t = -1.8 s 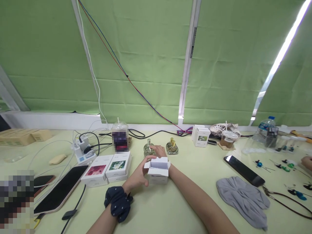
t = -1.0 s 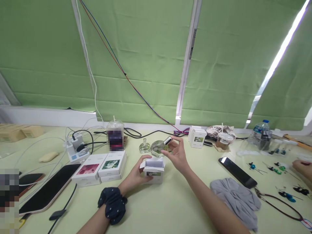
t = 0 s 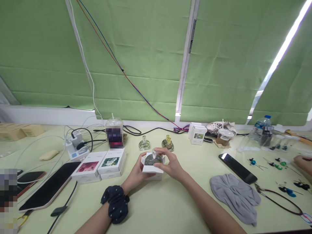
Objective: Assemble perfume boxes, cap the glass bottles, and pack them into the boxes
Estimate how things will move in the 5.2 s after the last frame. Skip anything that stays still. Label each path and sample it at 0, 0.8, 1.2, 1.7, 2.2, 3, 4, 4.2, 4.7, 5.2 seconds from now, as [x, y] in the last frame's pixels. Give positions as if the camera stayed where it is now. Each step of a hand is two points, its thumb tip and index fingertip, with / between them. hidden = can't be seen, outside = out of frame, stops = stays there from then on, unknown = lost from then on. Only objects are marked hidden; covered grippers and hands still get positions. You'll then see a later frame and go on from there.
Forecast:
left hand: [156, 172]/[151, 154] [156, 172]/[150, 155] [156, 172]/[150, 155] [156, 173]/[150, 155] [156, 172]/[150, 156] [154, 170]/[149, 158] [153, 165]/[151, 161] [153, 166]/[151, 162] [152, 165]/[148, 159] [152, 165]/[147, 159]
right hand: [154, 165]/[155, 150] [156, 160]/[153, 155] [157, 156]/[152, 158] [158, 157]/[152, 160] [158, 159]/[153, 164] [160, 159]/[157, 156] [162, 156]/[159, 156] [161, 156]/[159, 160] stops

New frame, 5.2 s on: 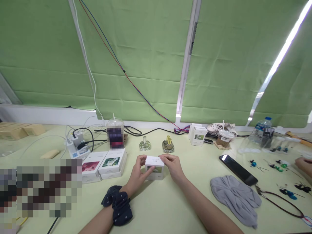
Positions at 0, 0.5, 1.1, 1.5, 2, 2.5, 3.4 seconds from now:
left hand: [153, 165]/[147, 159] [152, 166]/[148, 156] [152, 166]/[149, 158] [152, 166]/[149, 159] [152, 166]/[149, 160] [154, 168]/[154, 161] [156, 178]/[157, 163]
right hand: [160, 157]/[158, 158] [160, 157]/[161, 158] [160, 157]/[163, 158] [161, 158]/[162, 160] [161, 157]/[161, 160] [159, 157]/[162, 158] [160, 180]/[155, 161]

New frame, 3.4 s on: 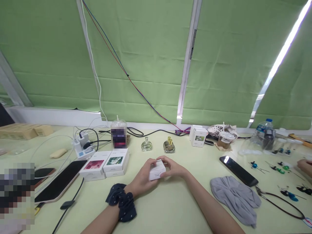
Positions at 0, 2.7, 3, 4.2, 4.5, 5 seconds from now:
white perfume box with green picture: [157, 170] [132, 163] stops
white perfume box with green picture: [199, 137] [199, 137] [199, 137] [195, 151] [167, 160] [156, 164]
left hand: [157, 177]/[158, 162] [155, 169]/[158, 166] [156, 169]/[159, 166] [161, 168]/[163, 162] [161, 168]/[157, 153] [151, 164]/[151, 161]
right hand: [161, 178]/[156, 160] [153, 171]/[151, 158] [184, 153]/[183, 144] [199, 142]/[196, 142] [173, 155]/[172, 156] [163, 165]/[160, 167]

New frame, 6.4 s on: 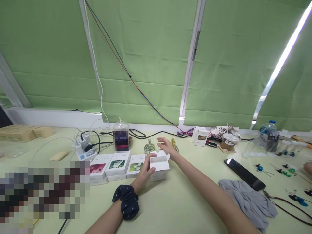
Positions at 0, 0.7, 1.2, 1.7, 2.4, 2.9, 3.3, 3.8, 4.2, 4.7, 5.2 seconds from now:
clear glass perfume bottle with silver cap: [150, 148] [150, 149] [152, 138] [162, 148] [160, 159] [158, 162] [159, 162] hidden hidden hidden hidden
left hand: [156, 167]/[156, 157] [162, 176]/[157, 161] [161, 175]/[158, 159] [162, 174]/[158, 157] [164, 171]/[150, 148] [164, 172]/[151, 148] [164, 172]/[152, 149] [163, 171]/[153, 157] [162, 170]/[158, 160] [158, 163]/[158, 161] [159, 163]/[158, 160]
right hand: [157, 143]/[157, 140] [150, 153]/[149, 141] [152, 141]/[155, 130] [165, 152]/[171, 139] [163, 163]/[161, 150] [162, 163]/[160, 163] [163, 163]/[162, 161] [165, 162]/[162, 163] [165, 161]/[163, 161] [167, 158]/[164, 156] [165, 157]/[162, 158]

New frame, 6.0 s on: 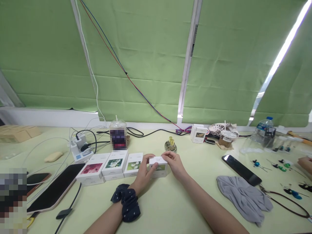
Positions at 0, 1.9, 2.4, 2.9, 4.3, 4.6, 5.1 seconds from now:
white perfume box with green picture: [158, 167] [132, 161] [133, 161] [139, 161] [132, 161] stops
left hand: [155, 162]/[154, 157] [161, 171]/[164, 170] [159, 168]/[162, 169] [156, 164]/[160, 158] [165, 176]/[169, 175] [165, 177]/[170, 177] [164, 179]/[169, 177]
right hand: [162, 156]/[163, 157] [148, 163]/[148, 153] unknown

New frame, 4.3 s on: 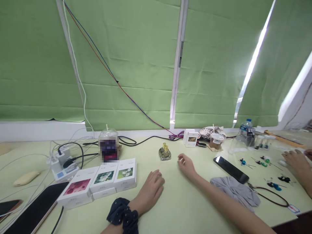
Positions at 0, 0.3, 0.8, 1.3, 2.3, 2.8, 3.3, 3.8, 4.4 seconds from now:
white perfume box with brown picture: [192, 139] [191, 139] [190, 140] [189, 152] [157, 177] [159, 175] stops
left hand: [162, 186]/[166, 184] [161, 187]/[166, 186] [161, 189]/[166, 186] [160, 186]/[165, 181] [151, 175]/[153, 171] [152, 175]/[151, 170] [151, 173]/[155, 165] [158, 180]/[156, 165] [155, 175]/[157, 168]
right hand: [179, 161]/[177, 158] [195, 139]/[193, 130] [196, 137]/[194, 135] [193, 150]/[191, 151] [156, 182]/[157, 179] [163, 175]/[162, 162] [162, 174]/[163, 160] [163, 173]/[164, 160] [171, 161]/[175, 148]

